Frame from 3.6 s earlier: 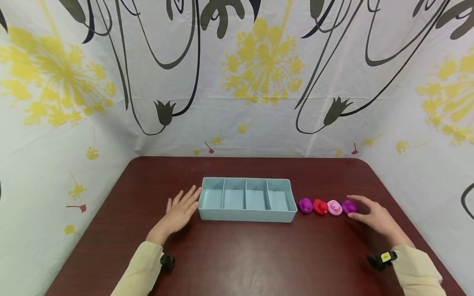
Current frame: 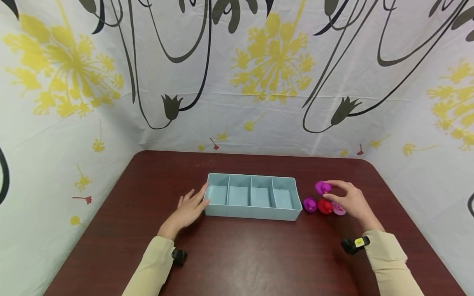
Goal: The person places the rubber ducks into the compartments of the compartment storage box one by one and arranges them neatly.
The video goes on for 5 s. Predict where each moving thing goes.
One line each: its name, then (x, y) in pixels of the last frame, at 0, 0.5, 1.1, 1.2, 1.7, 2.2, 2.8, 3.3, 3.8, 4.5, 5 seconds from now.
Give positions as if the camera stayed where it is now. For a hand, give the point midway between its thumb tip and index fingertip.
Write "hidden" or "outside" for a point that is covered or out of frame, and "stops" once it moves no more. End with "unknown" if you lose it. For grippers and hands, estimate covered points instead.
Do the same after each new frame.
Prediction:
purple rubber duck: (322, 188) (312, 187) (300, 186) (298, 185) (287, 184) (276, 183) (266, 184) (256, 184) (244, 183) (227, 184) (219, 186)
right hand: (329, 189) (318, 187) (306, 187) (304, 187) (293, 184) (282, 184) (272, 185) (261, 185) (250, 186) (232, 187) (223, 189)

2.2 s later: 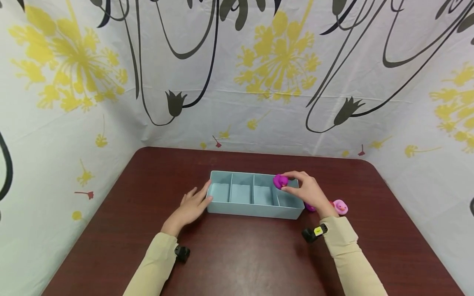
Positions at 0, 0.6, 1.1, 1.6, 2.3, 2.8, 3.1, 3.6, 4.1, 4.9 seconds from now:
purple rubber duck: (280, 182) (269, 182) (259, 182) (248, 182) (230, 182) (223, 184) (220, 187) (219, 190) stops
right hand: (285, 183) (275, 184) (264, 184) (253, 184) (235, 185) (227, 187) (223, 189) (222, 191) (223, 192) (225, 183)

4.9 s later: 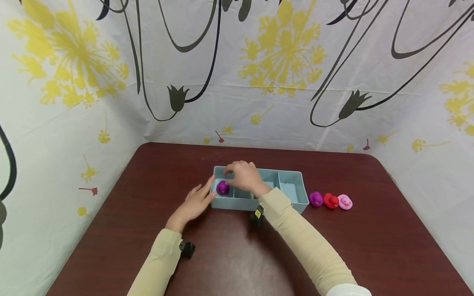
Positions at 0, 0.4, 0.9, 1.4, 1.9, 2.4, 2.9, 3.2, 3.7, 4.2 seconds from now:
right hand: (228, 179) (237, 176) (252, 174) (264, 175) (273, 176) (288, 178) (304, 179) (314, 181) (334, 188) (353, 193)

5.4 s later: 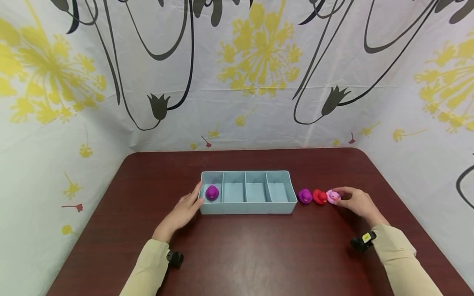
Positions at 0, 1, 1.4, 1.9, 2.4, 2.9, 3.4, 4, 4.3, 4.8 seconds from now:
pink rubber duck: (333, 197) (335, 191) (334, 188) (329, 185) (324, 185) (314, 181) (303, 177) (292, 175) (286, 175) (276, 176)
right hand: (337, 196) (340, 191) (339, 188) (335, 186) (330, 185) (320, 180) (309, 177) (298, 175) (292, 175) (282, 176)

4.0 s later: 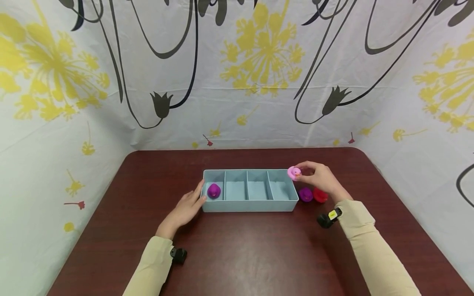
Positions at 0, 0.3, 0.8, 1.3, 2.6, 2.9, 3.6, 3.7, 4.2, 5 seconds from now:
pink rubber duck: (294, 173) (288, 173) (278, 174) (268, 175) (242, 181) (238, 184) (234, 189) stops
right hand: (299, 173) (293, 174) (284, 175) (273, 175) (247, 181) (242, 185) (238, 189) stops

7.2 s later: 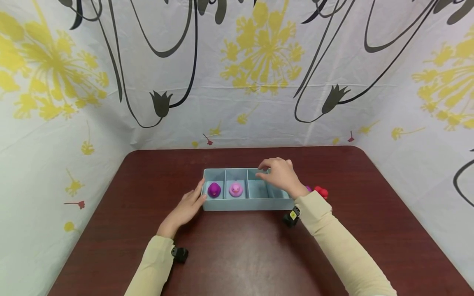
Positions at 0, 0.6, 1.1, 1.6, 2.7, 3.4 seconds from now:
right hand: (262, 173) (276, 174) (291, 172) (305, 175) (325, 189) (325, 193)

